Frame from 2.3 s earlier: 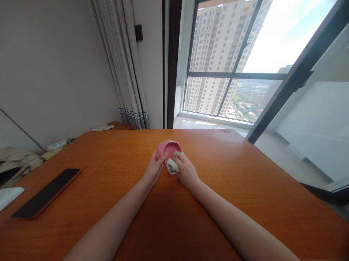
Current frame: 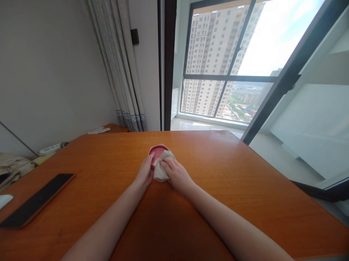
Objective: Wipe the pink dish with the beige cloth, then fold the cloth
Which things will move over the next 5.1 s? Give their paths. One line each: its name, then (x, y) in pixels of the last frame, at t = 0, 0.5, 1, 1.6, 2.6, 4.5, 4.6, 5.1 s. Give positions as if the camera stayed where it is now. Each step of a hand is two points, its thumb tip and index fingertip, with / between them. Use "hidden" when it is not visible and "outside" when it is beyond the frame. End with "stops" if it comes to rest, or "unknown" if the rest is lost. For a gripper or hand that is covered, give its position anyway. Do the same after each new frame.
pink dish: (162, 158) (163, 161) (161, 161) (165, 158) (170, 158) (164, 161) (169, 163) (167, 164)
beige cloth: (162, 167) (173, 170) (170, 169) (180, 161) (186, 157) (175, 172) (182, 168) (180, 171)
right hand: (166, 172)/(159, 163) (174, 173)/(168, 167) (172, 171)/(166, 166) (174, 160)/(171, 156) (178, 158)/(174, 158) (177, 157)/(170, 156) (180, 155)/(173, 156) (178, 157)/(173, 157)

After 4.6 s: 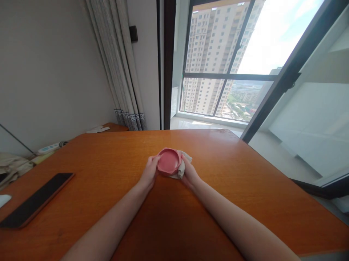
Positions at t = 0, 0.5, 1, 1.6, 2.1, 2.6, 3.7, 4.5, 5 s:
pink dish: (169, 162) (167, 163) (163, 160) (157, 156) (177, 162) (222, 150) (224, 154) stops
beige cloth: (182, 167) (180, 170) (173, 174) (171, 175) (173, 180) (174, 169) (163, 172) (167, 163) (169, 164)
left hand: (161, 157)/(160, 157) (161, 157)/(160, 156) (156, 156)/(156, 156) (149, 152)/(151, 149) unknown
right hand: (180, 154)/(173, 155) (178, 156)/(173, 156) (175, 158)/(170, 156) (176, 158)/(177, 166) (184, 149)/(179, 148) (232, 144)/(227, 145) (234, 146)/(236, 142) (186, 165)/(181, 159) (187, 163)/(190, 155)

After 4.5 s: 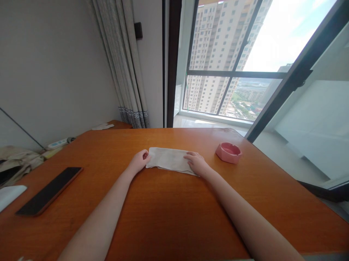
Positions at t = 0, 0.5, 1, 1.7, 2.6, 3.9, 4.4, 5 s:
beige cloth: (171, 160) (172, 161) (172, 161) (168, 162) (166, 157) (245, 182) (251, 182) (251, 182)
left hand: (151, 157)/(148, 158) (152, 158)/(151, 160) (150, 163)/(147, 164) (153, 158)/(150, 153) (175, 168)/(177, 170) (161, 162)/(161, 157) (170, 170)/(173, 165) (171, 174)/(176, 170)
right hand: (189, 162)/(184, 157) (191, 161)/(194, 153) (194, 163)/(193, 158) (180, 161)/(186, 153) (179, 163)/(176, 163) (261, 184)/(244, 174) (176, 170)/(164, 157) (171, 172)/(159, 165)

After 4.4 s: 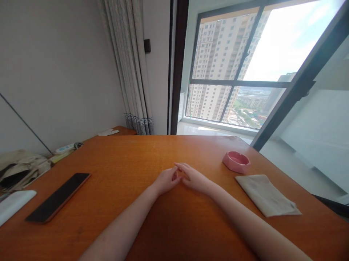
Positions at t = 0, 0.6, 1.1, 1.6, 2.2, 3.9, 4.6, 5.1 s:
pink dish: (237, 162) (237, 162) (237, 162) (237, 160) (181, 168) (127, 159) stops
beige cloth: (267, 195) (267, 195) (267, 195) (267, 195) (267, 195) (211, 191) (110, 196) (111, 200)
left hand: (178, 178)/(182, 173) (179, 183)/(184, 179) (180, 183)/(184, 178) (184, 181)/(185, 181) (181, 182)/(181, 178) (178, 186)/(182, 176) (110, 197)/(113, 192) (185, 172)/(188, 170)
right hand: (185, 179)/(173, 165) (180, 180)/(168, 173) (179, 180)/(168, 173) (224, 160)/(230, 159) (182, 181)/(183, 183) (206, 197)/(206, 191) (190, 171)/(188, 168) (188, 169)/(185, 159)

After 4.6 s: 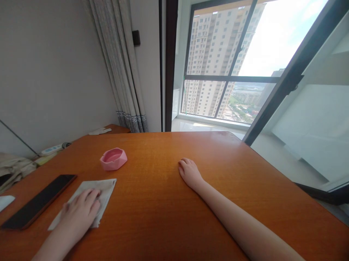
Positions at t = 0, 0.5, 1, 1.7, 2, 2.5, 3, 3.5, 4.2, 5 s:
pink dish: (113, 159) (113, 159) (113, 159) (114, 157) (126, 152) (172, 162) (171, 162) (170, 161) (170, 161) (164, 156)
beige cloth: (90, 199) (84, 204) (84, 204) (84, 204) (84, 204) (84, 204) (84, 204) (88, 204) (178, 173) (173, 160)
left hand: (94, 200)/(99, 194) (175, 169)/(178, 167) (176, 170)/(178, 171) (124, 161)/(120, 159) (134, 160)/(132, 160) (177, 173)/(177, 171) (173, 173)/(175, 163) (74, 197)/(67, 201) (161, 159)/(159, 153) (164, 163)/(157, 153)
right hand: (180, 168)/(178, 165) (177, 166)/(174, 156) (175, 166)/(174, 168) (176, 166)/(175, 166) (176, 165)/(174, 166) (183, 156)/(179, 155) (179, 159)/(177, 156) (187, 155)/(182, 154) (181, 158)/(177, 156) (170, 169)/(170, 171)

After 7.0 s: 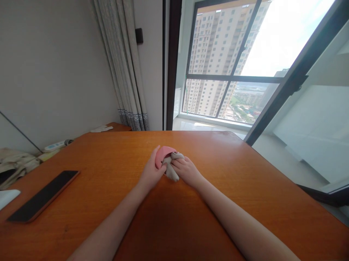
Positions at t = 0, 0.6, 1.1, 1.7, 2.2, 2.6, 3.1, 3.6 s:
left hand: (166, 164)/(159, 148) (166, 162)/(154, 150) (167, 163)/(161, 156) (164, 160)/(159, 149) stops

